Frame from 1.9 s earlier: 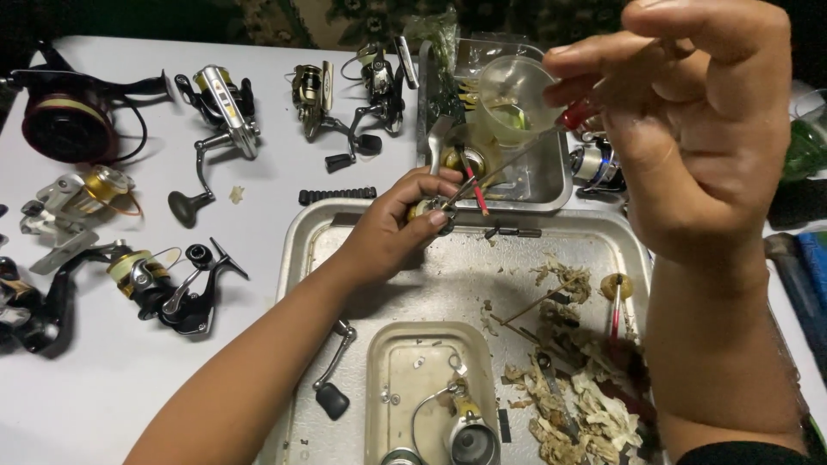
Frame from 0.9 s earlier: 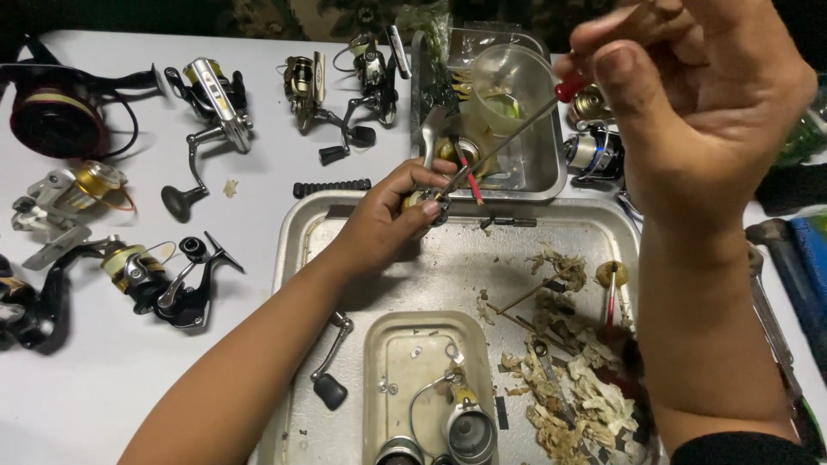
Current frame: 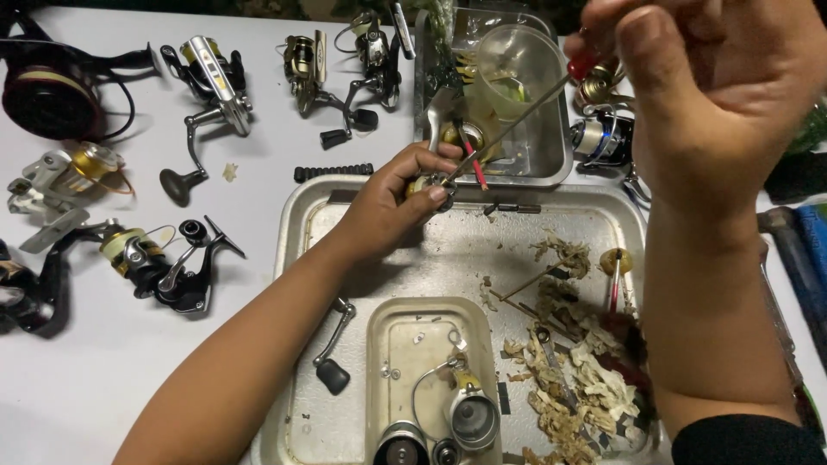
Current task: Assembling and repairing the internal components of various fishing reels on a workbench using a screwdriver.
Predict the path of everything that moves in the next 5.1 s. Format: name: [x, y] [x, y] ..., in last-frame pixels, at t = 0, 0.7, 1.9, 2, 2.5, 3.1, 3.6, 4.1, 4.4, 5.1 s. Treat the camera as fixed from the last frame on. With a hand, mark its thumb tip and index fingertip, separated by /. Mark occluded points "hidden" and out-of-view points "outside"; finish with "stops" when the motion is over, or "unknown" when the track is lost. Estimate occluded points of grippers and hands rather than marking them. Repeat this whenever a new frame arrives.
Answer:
screwdriver with red collar and wooden handle: [579, 68] [594, 85] [590, 85] [586, 77] [580, 79] [577, 74] [580, 76] [582, 80] [581, 78] [572, 85]
right hand: [636, 17]/outside [609, 30]/outside [613, 23]/outside [646, 16]/outside [616, 33]/outside [646, 27]/outside [639, 28]/outside [620, 24]/[631, 28] [607, 32]/[633, 25] [594, 48]/outside

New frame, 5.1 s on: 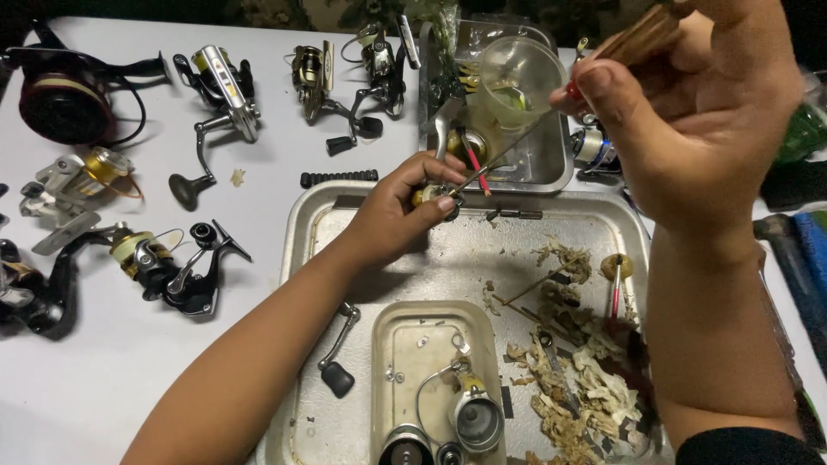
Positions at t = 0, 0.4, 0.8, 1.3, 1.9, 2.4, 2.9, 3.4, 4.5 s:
screwdriver with red collar and wooden handle: [575, 93] [584, 84] [598, 85] [581, 91] [576, 101] [583, 111] [576, 105] [579, 107] [568, 106]
right hand: [595, 58]/outside [620, 43]/outside [627, 48]/outside [610, 47]/outside [627, 74]/outside [614, 71]/[677, 29] [663, 70]/outside [635, 64]/[682, 13] [647, 65]/[637, 11]

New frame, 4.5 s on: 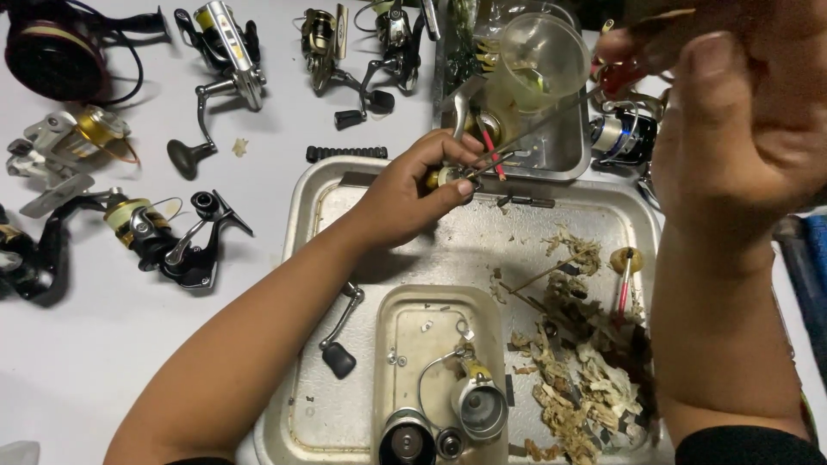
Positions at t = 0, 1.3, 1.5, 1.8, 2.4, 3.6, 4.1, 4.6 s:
screwdriver with red collar and wooden handle: [614, 80] [606, 85] [610, 82] [610, 83] [611, 89] [604, 77] [657, 60] [641, 69]
right hand: [711, 35]/outside [711, 36]/[681, 9] [702, 51]/outside [699, 36]/[701, 18] [657, 50]/[719, 32] [664, 58]/outside [741, 30]/[720, 2] [706, 29]/[690, 0]

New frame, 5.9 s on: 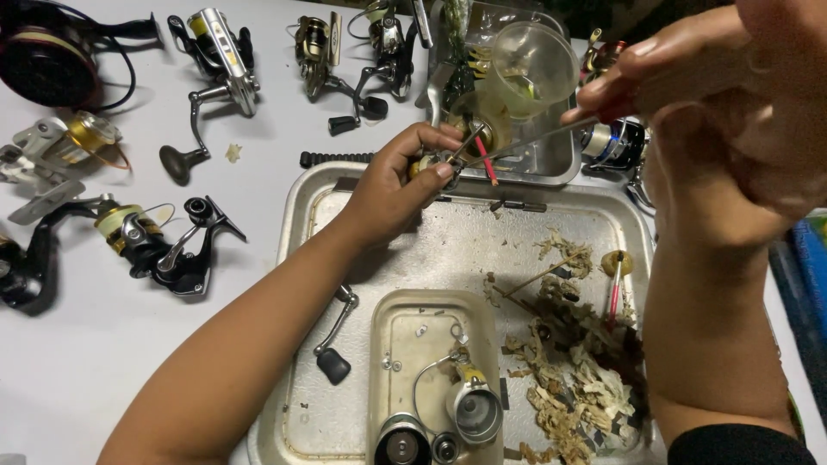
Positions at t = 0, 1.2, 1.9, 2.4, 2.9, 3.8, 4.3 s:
screwdriver with red collar and wooden handle: [610, 111] [614, 91] [611, 85] [618, 94] [618, 102] [613, 99] [601, 92]
right hand: [677, 97]/outside [670, 68]/[672, 36] [711, 52]/outside [683, 61]/outside [678, 45]/[741, 2] [676, 46]/outside [690, 38]/outside

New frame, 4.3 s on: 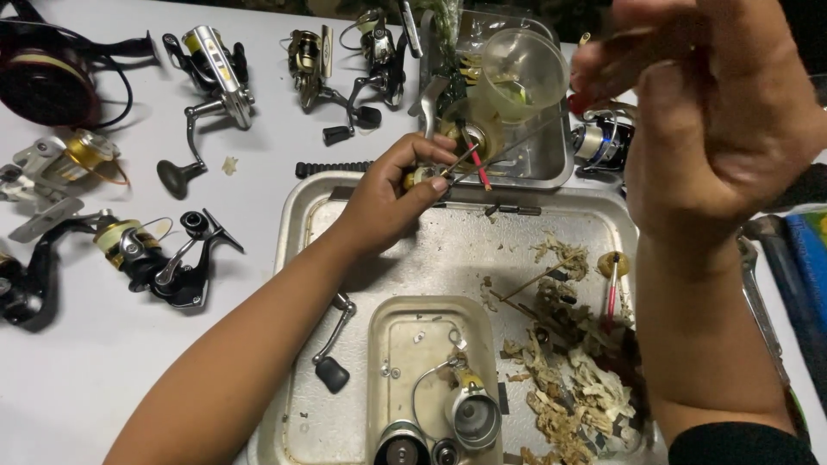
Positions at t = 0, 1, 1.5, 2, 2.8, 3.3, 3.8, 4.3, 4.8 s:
left hand: [442, 180]/[452, 165] [443, 180]/[450, 166] [442, 180]/[449, 165] [442, 181]/[449, 165] [442, 180]/[451, 166] [443, 181]/[451, 165] [441, 179]/[450, 165] [464, 203]/[463, 174] [459, 200]/[460, 173]
right hand: [663, 49]/outside [660, 55]/outside [664, 57]/outside [626, 52]/[677, 10] [659, 75]/outside [625, 63]/[679, 19] [599, 66]/outside [601, 81]/outside [611, 82]/[655, 25]

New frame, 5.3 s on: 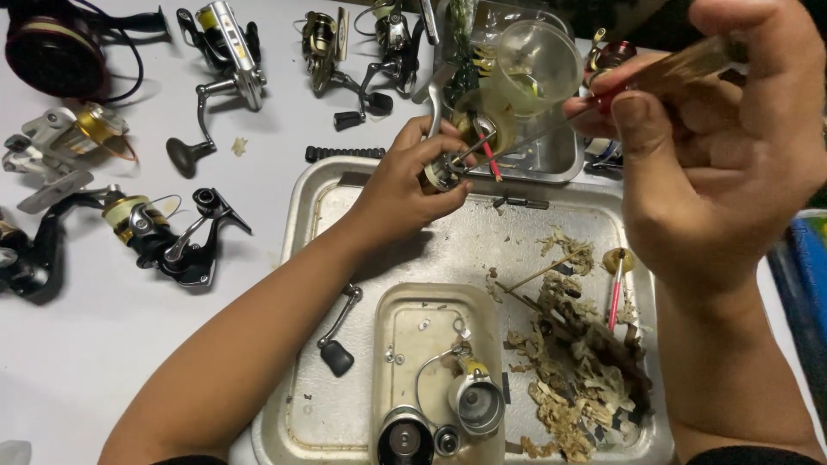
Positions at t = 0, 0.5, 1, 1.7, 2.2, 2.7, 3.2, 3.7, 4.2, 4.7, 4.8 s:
screwdriver with red collar and wooden handle: [602, 106] [706, 142] [684, 312] [618, 419] stops
gold and silver reel body with shaft: [442, 172] [449, 187] [449, 158] [446, 171] [438, 170] [438, 163] [442, 160] [451, 160] stops
left hand: [471, 189]/[473, 164] [478, 211]/[479, 181] [465, 169]/[477, 151] [437, 150]/[472, 139] [424, 145]/[463, 135] [417, 138]/[460, 130] [422, 139]/[462, 126] [456, 164]/[477, 141] [457, 167]/[477, 141] [465, 170]/[475, 141] [467, 172]/[476, 141]
right hand: [633, 82]/[691, 29] [769, 133]/[797, 94] [694, 270]/[698, 210] [548, 295]/[547, 278] [450, 315]/[455, 308] [446, 303]/[455, 311] [435, 315]/[450, 318] [469, 168]/[474, 164] [473, 166]/[477, 160] [477, 163]/[480, 161] [478, 162]/[482, 162]

